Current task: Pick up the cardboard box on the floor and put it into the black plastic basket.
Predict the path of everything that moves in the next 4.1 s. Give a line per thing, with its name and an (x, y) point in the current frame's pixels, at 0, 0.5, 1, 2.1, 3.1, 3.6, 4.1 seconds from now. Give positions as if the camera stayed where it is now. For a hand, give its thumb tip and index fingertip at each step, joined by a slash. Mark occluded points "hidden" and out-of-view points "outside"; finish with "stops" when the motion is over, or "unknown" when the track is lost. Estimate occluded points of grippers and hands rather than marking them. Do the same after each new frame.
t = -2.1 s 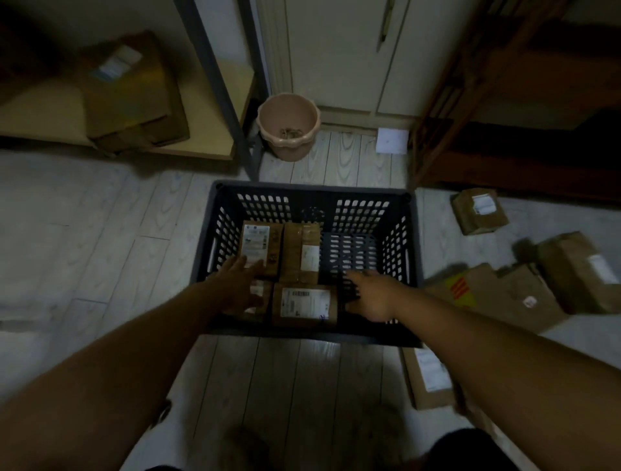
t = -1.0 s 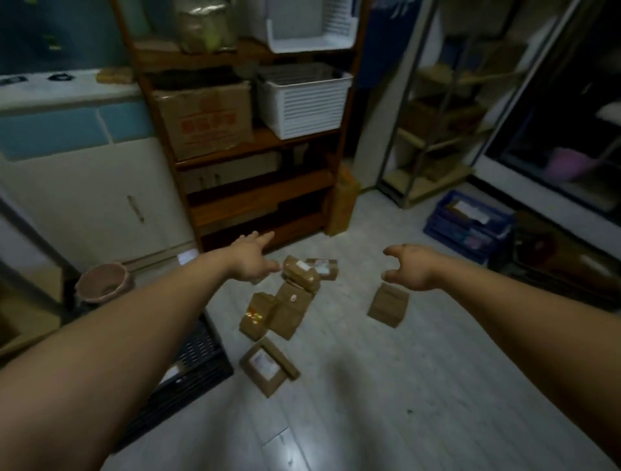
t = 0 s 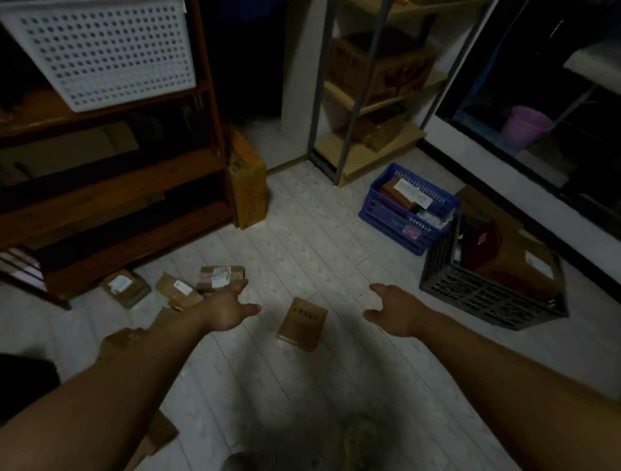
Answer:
square cardboard box with black Chinese print: (303, 324) (303, 324) (304, 323) (189, 214) hidden outside outside
left hand: (264, 305)/(245, 276) (292, 323)/(276, 309) (293, 329)/(287, 322) (66, 168)/(98, 200) unknown
right hand: (361, 311)/(372, 280) (333, 318)/(339, 308) (311, 331)/(314, 324) (227, 133)/(238, 172) unknown

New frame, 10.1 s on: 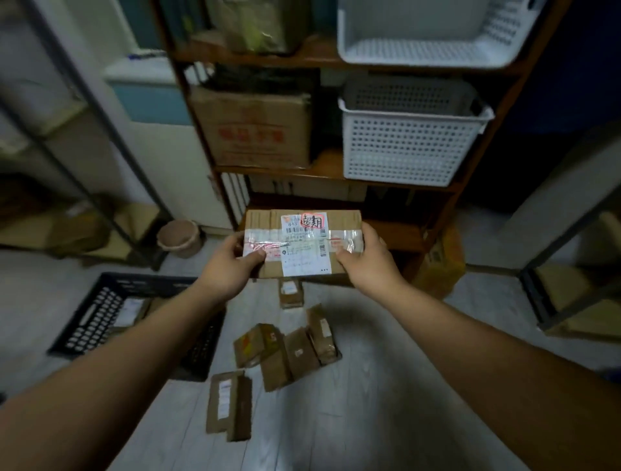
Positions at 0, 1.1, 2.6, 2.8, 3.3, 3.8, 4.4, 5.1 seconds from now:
taped cardboard box with red-stamped label: (303, 244) (11, 238) (170, 313) (174, 310) (179, 304) stops
left hand: (263, 248)/(253, 233) outside (154, 319)/(157, 305) (158, 319)/(162, 303) (163, 313)/(167, 297) (107, 273)/(118, 273) outside/(42, 247) (134, 367)/(167, 305)
right hand: (337, 245)/(350, 222) (30, 244)/(68, 208) (168, 322)/(189, 303) (174, 319)/(191, 303) (179, 314)/(190, 300) (152, 288)/(176, 280) (48, 342)/(111, 321) (236, 462)/(305, 424)

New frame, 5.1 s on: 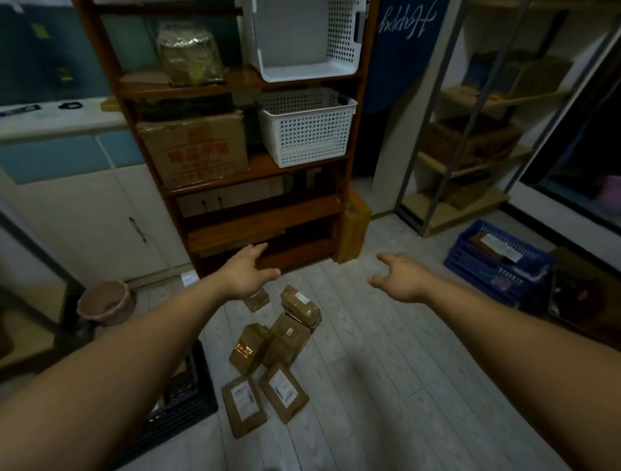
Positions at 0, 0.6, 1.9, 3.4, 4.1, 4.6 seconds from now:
long cardboard box with white-green label: (301, 306) (301, 306) (294, 284) (101, 245) outside (47, 354)
left hand: (280, 268)/(266, 239) (295, 247)/(281, 243) (301, 288)/(296, 287) (65, 273)/(12, 269) outside (25, 371)/(21, 357)
right hand: (365, 274)/(379, 250) (343, 249)/(348, 240) (305, 287)/(299, 279) (135, 250)/(147, 194) (1, 303)/(32, 254) (51, 361)/(77, 321)

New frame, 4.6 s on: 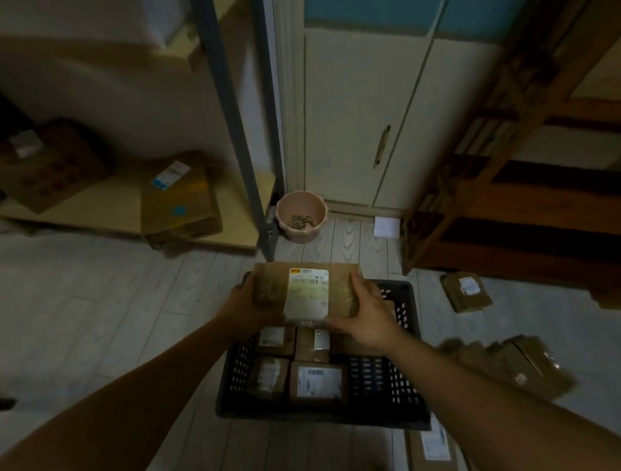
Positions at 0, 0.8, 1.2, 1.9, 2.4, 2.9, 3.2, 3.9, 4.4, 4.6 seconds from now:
long cardboard box with white-green label: (307, 293) (294, 316) stops
cardboard box with yellow-red tape: (466, 355) (466, 355) (466, 355) (466, 355) (466, 355) (466, 355) (466, 355) (471, 370) (444, 363) (452, 367)
left hand: (294, 319)/(279, 283) (282, 337)/(275, 302) (286, 333)/(277, 298) (367, 299)/(338, 239) unknown
right hand: (324, 318)/(354, 265) (308, 335)/(320, 302) (313, 335)/(318, 308) (592, 315)/(580, 298) unknown

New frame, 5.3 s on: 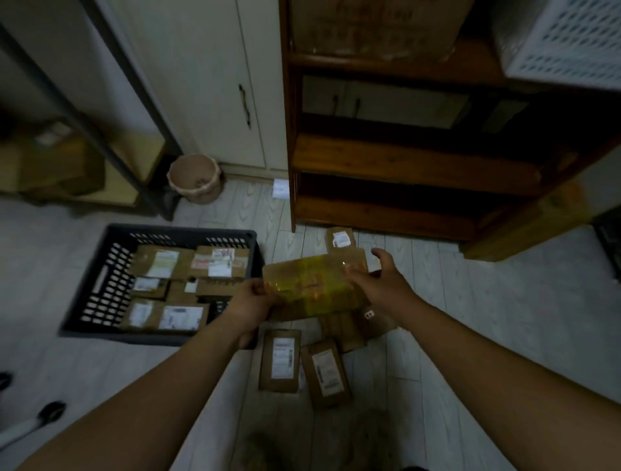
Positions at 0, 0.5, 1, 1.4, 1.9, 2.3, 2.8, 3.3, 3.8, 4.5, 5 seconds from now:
cardboard box with yellow-red tape: (314, 284) (222, 239) outside outside (115, 293) (146, 297) (141, 291) stops
left hand: (284, 302)/(279, 291) (93, 270)/(87, 232) outside outside (82, 308)/(87, 283) (125, 304)/(130, 284) (130, 302)/(130, 282) (19, 275)/(34, 262) outside/(47, 196) (305, 307)/(305, 249) (354, 271)/(337, 243)
right hand: (347, 264)/(362, 249) (247, 284)/(290, 194) outside outside (102, 307)/(114, 276) (131, 317)/(152, 288) (131, 307)/(154, 280) (95, 274)/(132, 261) (135, 401)/(248, 338) (476, 428)/(521, 378) (464, 323)/(468, 302)

